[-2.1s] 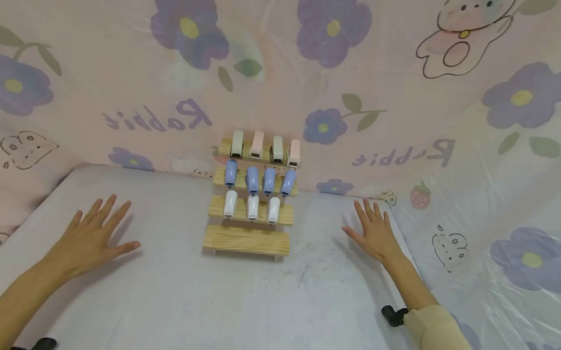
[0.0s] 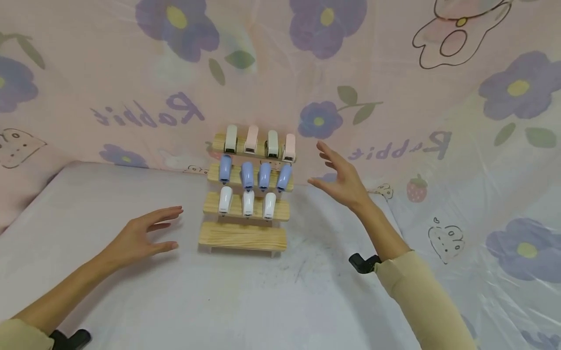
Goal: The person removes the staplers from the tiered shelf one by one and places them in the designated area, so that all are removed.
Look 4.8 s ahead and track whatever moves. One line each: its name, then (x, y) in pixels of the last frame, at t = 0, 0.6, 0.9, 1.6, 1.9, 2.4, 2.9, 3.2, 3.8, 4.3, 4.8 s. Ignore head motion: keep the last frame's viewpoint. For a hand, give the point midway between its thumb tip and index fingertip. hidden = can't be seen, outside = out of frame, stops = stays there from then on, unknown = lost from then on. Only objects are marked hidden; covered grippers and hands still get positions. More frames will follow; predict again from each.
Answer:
pink mini stapler: (289, 147) (289, 147) (289, 147) (290, 146) (290, 147) (301, 150) (311, 156) (314, 163) (314, 177) (309, 186) (305, 194)
left hand: (181, 231) (196, 229) (201, 230) (210, 237) (211, 236) stops
right hand: (317, 162) (304, 150) (298, 148) (292, 147) (294, 146) (303, 148) (313, 156) (317, 163) (317, 176) (312, 186) (308, 193)

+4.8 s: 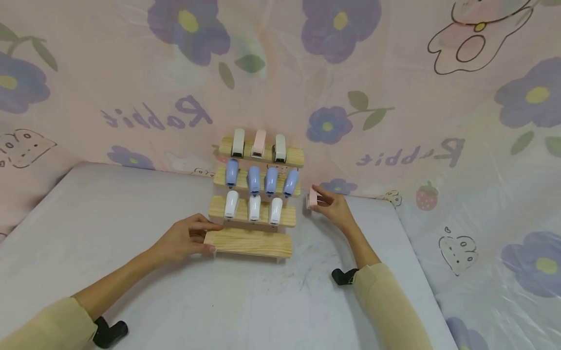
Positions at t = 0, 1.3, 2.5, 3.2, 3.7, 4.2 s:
right hand: (315, 198) (315, 197) (317, 160) (297, 150) (284, 147) (283, 147)

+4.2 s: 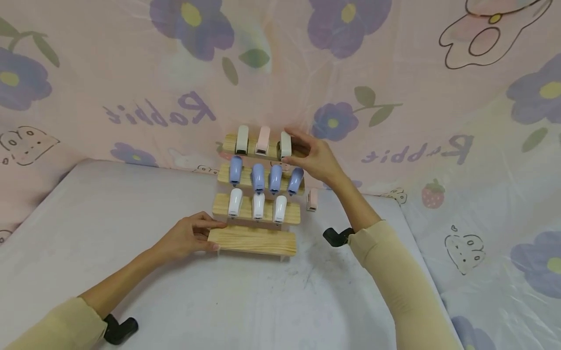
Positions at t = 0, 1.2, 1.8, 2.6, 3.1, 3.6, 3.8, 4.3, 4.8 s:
pale green mini stapler: (286, 145) (319, 150) (330, 167) (329, 190) (324, 196) (321, 200) stops
right hand: (287, 144) (323, 150) (335, 166) (334, 191) (328, 197) (325, 201) (325, 201) (327, 196) (333, 185)

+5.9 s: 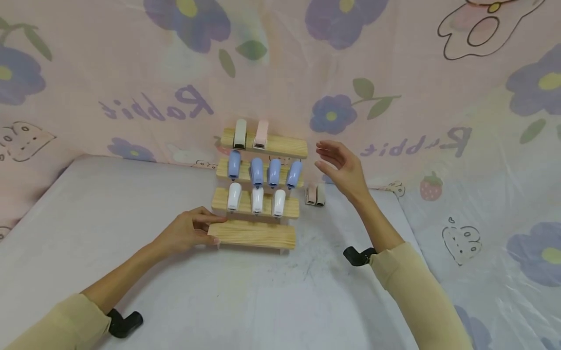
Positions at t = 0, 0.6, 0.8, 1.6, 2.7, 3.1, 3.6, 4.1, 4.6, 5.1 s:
pink mini stapler: (260, 134) (260, 134) (260, 134) (260, 134) (263, 135) (270, 137) (285, 139) (301, 143) (311, 145) (319, 149)
right hand: (323, 153) (302, 144) (297, 141) (276, 134) (266, 133) (273, 135) (287, 137) (304, 141) (314, 145) (322, 148)

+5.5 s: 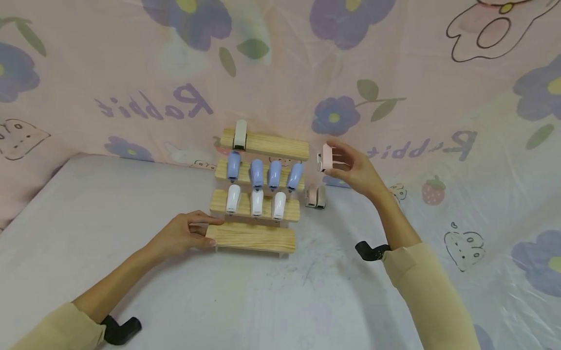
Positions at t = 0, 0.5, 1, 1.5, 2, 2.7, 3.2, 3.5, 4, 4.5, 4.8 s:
pink mini stapler: (326, 157) (330, 170) (331, 181) (335, 193) (333, 197) stops
right hand: (331, 157) (334, 170) (336, 180) (339, 193) (338, 197) (334, 199) (335, 196) (338, 191) (339, 180) (335, 168) (329, 158)

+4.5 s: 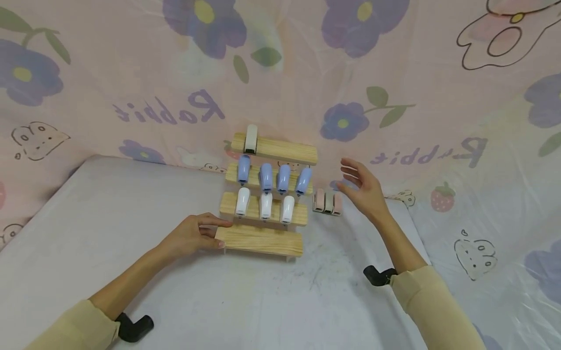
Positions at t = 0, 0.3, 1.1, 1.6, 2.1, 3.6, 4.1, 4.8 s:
pale green mini stapler: (251, 139) (251, 139) (251, 139) (251, 139) (251, 139) (252, 139) (267, 139) (289, 145)
right hand: (344, 172) (338, 163) (307, 146) (291, 144) (270, 139) (254, 135) (268, 134) (291, 141)

